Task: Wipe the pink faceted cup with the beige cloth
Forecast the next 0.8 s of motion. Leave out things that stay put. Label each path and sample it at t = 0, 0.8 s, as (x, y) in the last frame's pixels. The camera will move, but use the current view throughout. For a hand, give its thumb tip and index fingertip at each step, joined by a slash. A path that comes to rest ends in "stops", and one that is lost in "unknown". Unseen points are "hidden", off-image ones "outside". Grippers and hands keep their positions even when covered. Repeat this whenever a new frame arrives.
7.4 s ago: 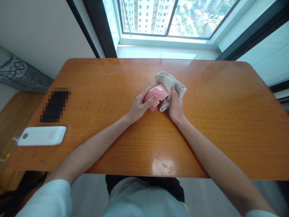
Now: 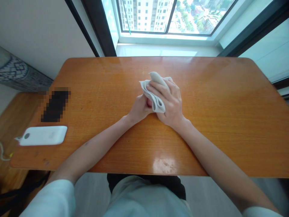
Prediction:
pink faceted cup: (150, 102) (156, 100)
beige cloth: (155, 92) (166, 89)
right hand: (153, 103)/(146, 88) (162, 99)/(156, 83)

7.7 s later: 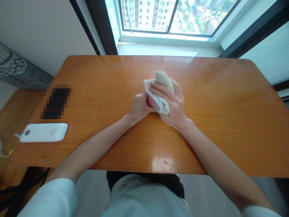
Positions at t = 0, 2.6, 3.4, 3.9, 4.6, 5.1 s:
beige cloth: (159, 91) (157, 94) (158, 94) (172, 86) (173, 85) (176, 86)
right hand: (150, 110)/(142, 96) (148, 106)/(139, 91) (148, 106)/(141, 92) (177, 81)/(167, 84) (178, 80)/(168, 84) (177, 85)/(170, 87)

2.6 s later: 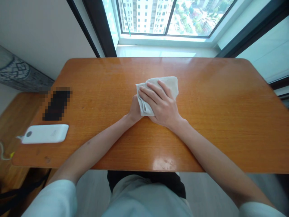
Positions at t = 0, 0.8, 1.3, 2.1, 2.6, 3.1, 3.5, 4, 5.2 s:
pink faceted cup: hidden hidden (158, 94) (158, 95) (161, 97) (150, 103) (160, 95) (153, 100) (156, 96)
beige cloth: (156, 94) (156, 94) (171, 86) (172, 85) (174, 85) (157, 95) (172, 87) (158, 94) (169, 87)
right hand: (147, 106)/(138, 91) (147, 105)/(140, 92) (175, 80)/(166, 84) (176, 80)/(166, 84) (175, 85)/(169, 87) (152, 100)/(149, 88) (174, 84)/(166, 84) (156, 98)/(152, 87) (168, 91)/(163, 84)

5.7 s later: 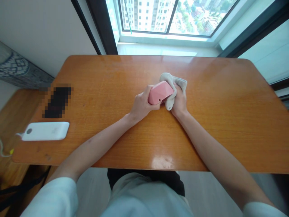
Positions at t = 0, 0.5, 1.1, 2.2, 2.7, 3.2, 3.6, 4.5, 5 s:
pink faceted cup: (160, 93) (160, 93) (160, 94) (158, 93) (155, 95) (152, 97) (149, 98) (155, 90) (151, 94)
beige cloth: (173, 86) (157, 93) (175, 83) (173, 83) (156, 92) (147, 87) (149, 80) (166, 83) (161, 85)
right hand: (175, 83)/(169, 82) (151, 101)/(147, 88) (176, 84)/(169, 80) (169, 91)/(170, 75) (140, 114)/(138, 92) (140, 78)/(146, 78) (151, 68)/(151, 77) (170, 71)/(156, 77) (162, 74)/(161, 84)

